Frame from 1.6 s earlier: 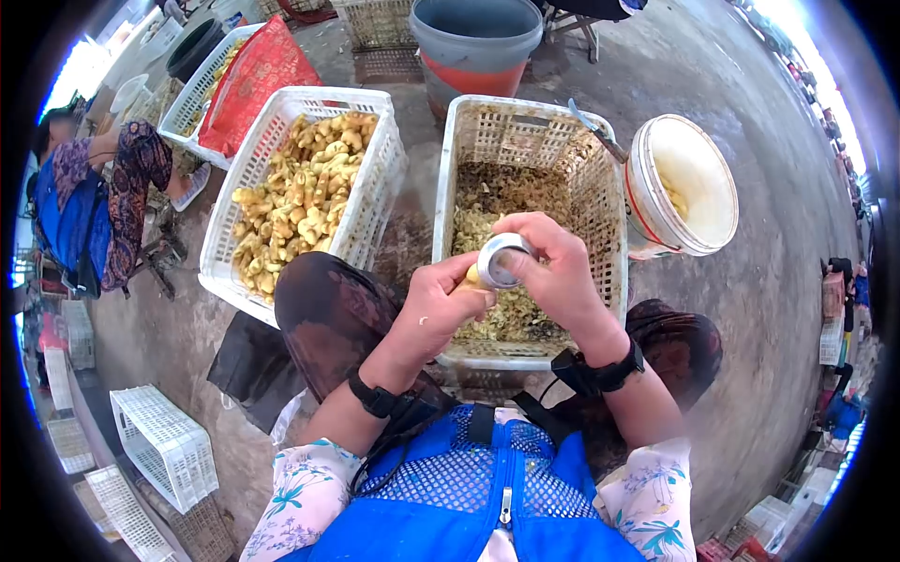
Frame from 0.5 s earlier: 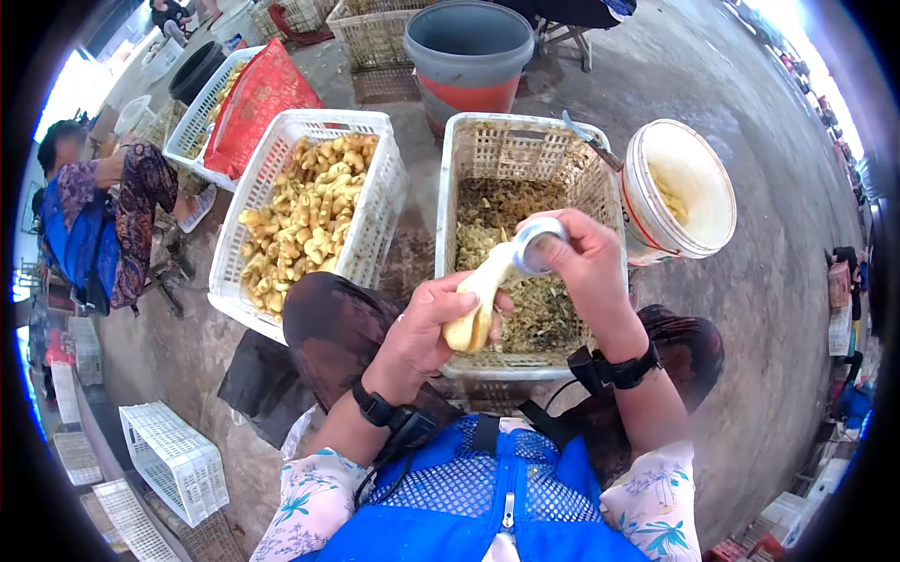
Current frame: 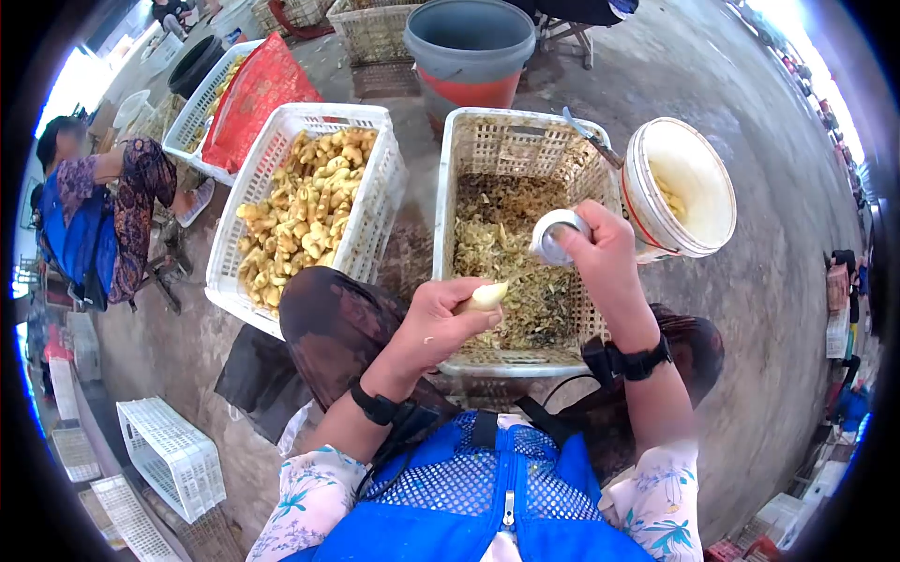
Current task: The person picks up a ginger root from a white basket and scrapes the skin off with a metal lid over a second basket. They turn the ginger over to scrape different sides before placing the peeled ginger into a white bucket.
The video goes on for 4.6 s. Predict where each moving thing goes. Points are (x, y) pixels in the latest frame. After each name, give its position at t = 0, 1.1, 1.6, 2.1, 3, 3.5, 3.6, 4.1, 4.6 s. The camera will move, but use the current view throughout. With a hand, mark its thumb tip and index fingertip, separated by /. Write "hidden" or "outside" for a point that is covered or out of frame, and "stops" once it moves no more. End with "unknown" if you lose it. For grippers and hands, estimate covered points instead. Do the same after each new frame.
pale yellow ginger root: (485, 296) (482, 289) (481, 312) (480, 304) (462, 254) (496, 276) (497, 277) (504, 291) (503, 290)
round metal lid: (560, 237) (525, 266) (522, 267) (506, 276) (510, 288) (536, 271) (541, 262) (567, 240) (562, 242)
left hand: (497, 315)/(500, 300) (486, 302)/(482, 293) (496, 311)/(505, 306) (495, 307)/(500, 290) (451, 258)/(449, 227) (497, 311)/(499, 282) (498, 313)/(500, 290) (500, 323)/(502, 309) (498, 326)/(502, 302)
right hand: (557, 235)/(568, 240) (521, 260)/(519, 253) (527, 253)/(526, 254) (504, 271)/(499, 257) (509, 283)/(502, 271) (532, 264)/(527, 247) (533, 264)/(528, 242) (558, 231)/(562, 240) (561, 240)/(572, 245)

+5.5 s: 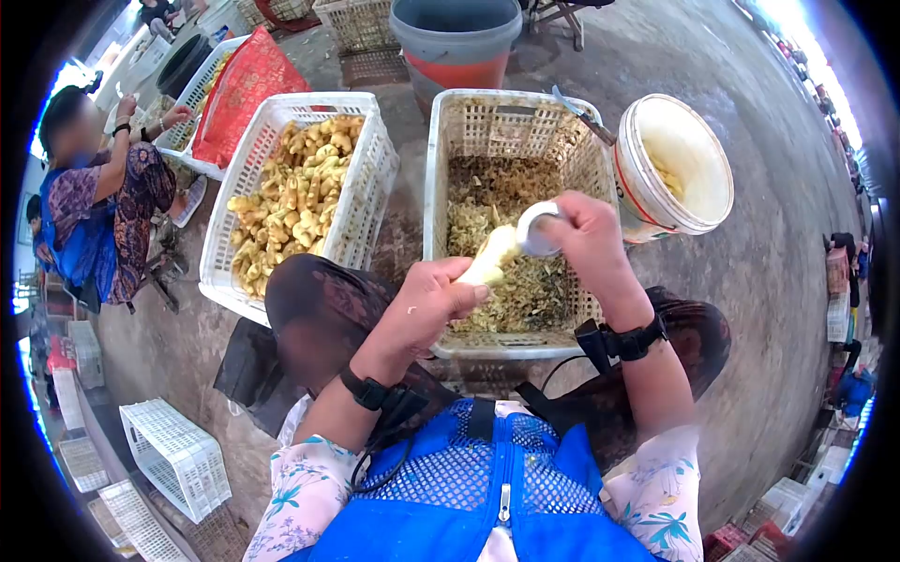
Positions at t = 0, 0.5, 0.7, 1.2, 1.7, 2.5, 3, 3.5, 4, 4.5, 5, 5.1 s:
pale yellow ginger root: (489, 259) (484, 270) (486, 261) (477, 271) (484, 276) (471, 270) (474, 275) (471, 256) (473, 269) (468, 269) (478, 268) (477, 278)
round metal lid: (541, 229) (515, 250) (538, 233) (510, 253) (512, 251) (512, 247) (508, 247) (492, 263) (511, 235) (498, 247) (519, 238) (519, 242)
left hand: (485, 292)/(496, 284) (485, 301)/(493, 276) (479, 293)/(492, 280) (489, 290)/(489, 266) (484, 296)/(477, 270) (484, 293)/(494, 272) (486, 299)/(495, 268) (485, 302)/(496, 268) (484, 301)/(496, 266) (483, 296)/(497, 265) (481, 294)/(500, 270) (483, 295)/(500, 280)
right hand: (542, 227)/(542, 221) (524, 243)/(531, 241) (536, 231)/(531, 219) (511, 245)/(508, 233) (515, 243)/(515, 235) (514, 237)/(517, 236) (507, 237)/(509, 237) (491, 263)/(502, 252) (508, 242)/(504, 227) (501, 242)/(502, 233) (516, 233)/(512, 226) (510, 238)/(506, 228)

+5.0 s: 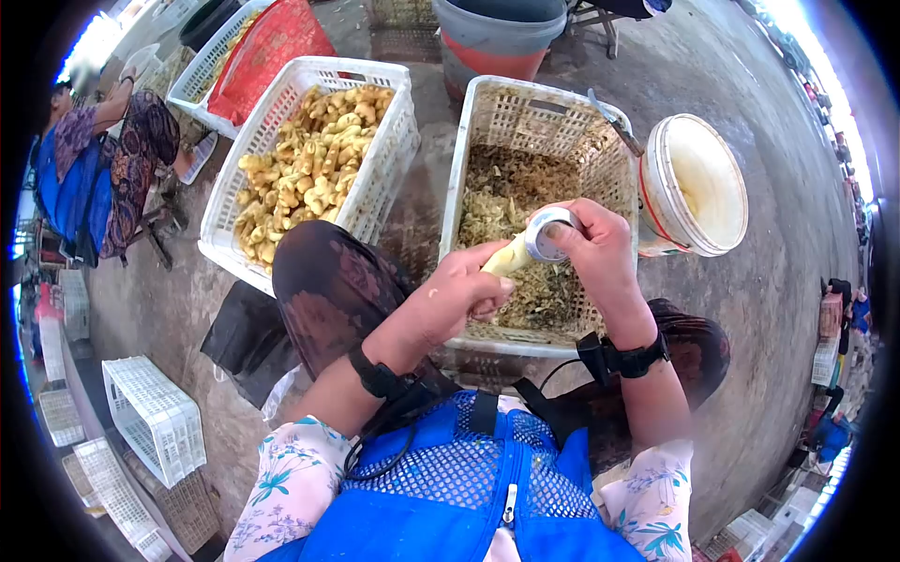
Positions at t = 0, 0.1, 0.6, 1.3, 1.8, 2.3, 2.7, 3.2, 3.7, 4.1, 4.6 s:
round metal lid: (551, 235) (553, 238) (555, 243) (543, 251) (525, 255) (526, 245) (539, 243) (566, 232) (547, 243) (554, 242) (545, 255)
left hand: (507, 286)/(528, 263) (509, 287)/(526, 274) (511, 295)/(521, 268) (505, 288)/(510, 262) (514, 286)/(523, 272) (507, 282)/(523, 272) (514, 291)/(528, 261) (518, 289)/(529, 269) (514, 296)/(526, 266) (509, 290)/(516, 252) (502, 286)/(511, 256)
right hand: (550, 229)/(546, 221) (545, 232)/(541, 222) (546, 245)/(543, 226) (540, 247)/(539, 233) (523, 250)/(534, 241) (527, 242)/(538, 236) (538, 233)/(541, 224) (560, 224)/(571, 231) (551, 233)/(562, 239) (553, 236)/(569, 246) (542, 247)/(560, 257)

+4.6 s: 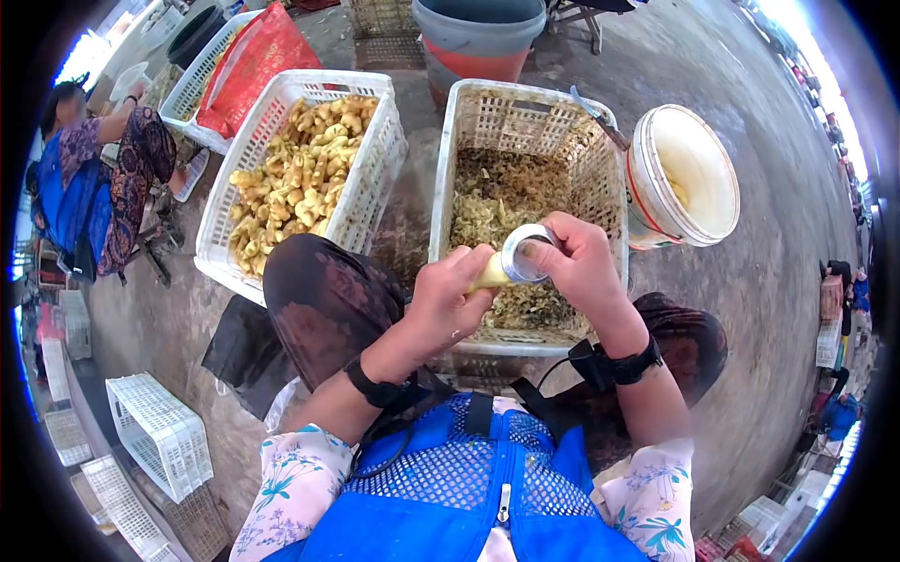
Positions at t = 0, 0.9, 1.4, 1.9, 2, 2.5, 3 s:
round metal lid: (529, 254) (540, 235) (558, 223) (535, 250) (541, 250) (516, 248) (528, 233)
left hand: (488, 287)/(495, 258) (502, 291)/(504, 265) (497, 291)/(501, 249) (502, 295)/(514, 259) (503, 304)/(517, 266) (496, 289)/(509, 253) (495, 286)/(509, 269)
right hand: (525, 247)/(544, 256) (537, 218)/(536, 232) (552, 208)/(549, 215) (531, 235)/(537, 245) (538, 234)/(542, 243) (518, 237)/(524, 231) (527, 224)/(537, 231)

